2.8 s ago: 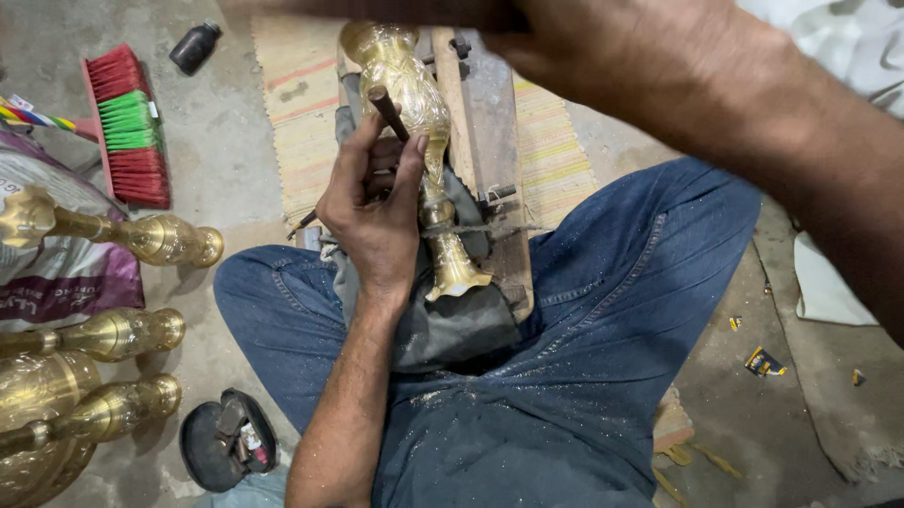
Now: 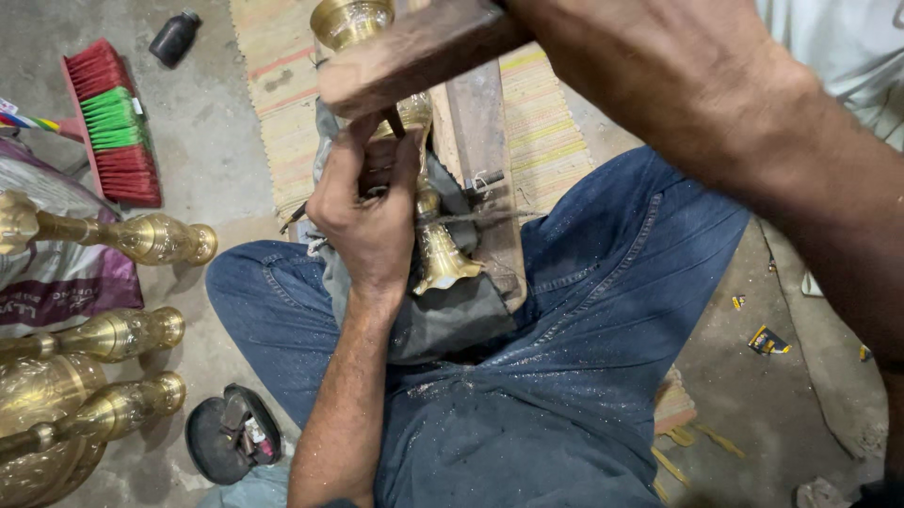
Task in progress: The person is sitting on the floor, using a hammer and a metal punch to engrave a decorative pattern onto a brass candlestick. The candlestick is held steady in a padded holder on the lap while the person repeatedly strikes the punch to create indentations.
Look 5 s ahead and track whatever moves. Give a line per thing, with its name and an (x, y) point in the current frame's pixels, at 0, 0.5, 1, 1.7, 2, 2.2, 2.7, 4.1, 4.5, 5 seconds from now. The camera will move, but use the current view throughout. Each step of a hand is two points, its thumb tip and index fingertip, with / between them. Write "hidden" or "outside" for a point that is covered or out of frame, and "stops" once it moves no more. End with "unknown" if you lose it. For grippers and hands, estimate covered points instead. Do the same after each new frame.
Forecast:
wooden striking block: hidden (441, 20) (417, 9) (394, 28) (438, 32) (393, 30) (433, 34) outside (507, 26) outside
dark metal punch: (395, 123) (395, 115) (295, 202) (368, 221) (359, 215) (367, 215) (371, 215) (409, 82) (417, 89) (416, 71)
left hand: (411, 143)/(377, 111) (415, 145)/(384, 116) (335, 197)/(298, 188) (387, 224)/(365, 205) (378, 218)/(356, 196) (386, 220)/(366, 200) (389, 216)/(367, 195) (416, 114)/(400, 60) (423, 119)/(409, 69) (422, 107)/(407, 58)

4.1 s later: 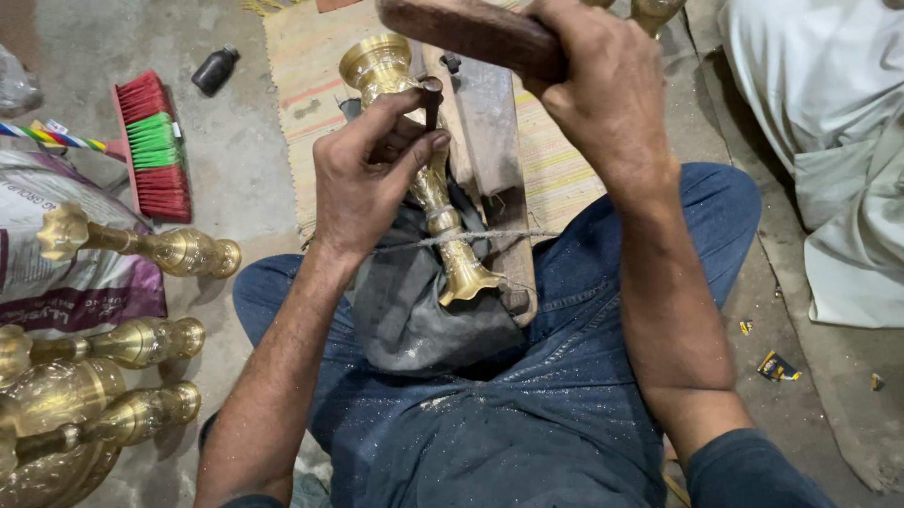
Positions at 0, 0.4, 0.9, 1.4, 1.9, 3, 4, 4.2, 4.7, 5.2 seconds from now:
wooden striking block: (508, 40) (522, 65) (548, 38) (556, 45) (519, 60) (523, 63) (556, 58) (553, 58) (515, 67) (522, 77)
dark metal punch: (431, 113) (438, 119) (438, 103) (445, 96) (446, 100) (449, 111) (445, 114) (445, 117) (436, 129) (439, 129)
left hand: (436, 141)/(424, 94) (443, 146)/(432, 102) (442, 135)/(430, 92) (449, 135)/(434, 93) (449, 137)/(436, 96) (449, 147)/(439, 105) (448, 152)/(437, 108) (446, 156)/(434, 116) (441, 165)/(430, 116) (442, 168)/(431, 120)
right hand: (526, 56)/(533, 23) (532, 52)/(550, 37) (538, 70)/(565, 48) (543, 86)/(553, 62) (543, 73)/(552, 45) (559, 80)/(557, 45) (550, 89)/(545, 75) (542, 87)/(559, 73) (556, 92)/(552, 59) (552, 86)/(553, 62)

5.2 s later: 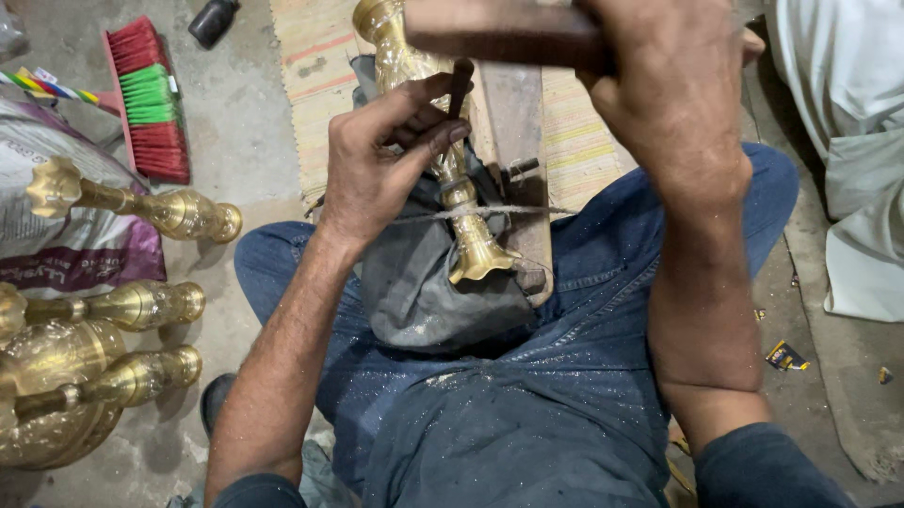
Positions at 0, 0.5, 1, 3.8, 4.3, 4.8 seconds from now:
wooden striking block: (551, 37) (577, 28) (588, 29) (470, 8) hidden hidden
dark metal punch: (458, 92) (457, 97) (452, 102) (409, 91) stops
left hand: (458, 135)/(450, 81) (454, 137)/(447, 86) (454, 140)/(447, 86) (425, 110)/(401, 68) (426, 112)/(402, 75) (429, 117)/(404, 75)
right hand: (582, 49)/(587, 21) (569, 47)/(583, 20) (581, 50)/(583, 26) (541, 17)/outside unknown

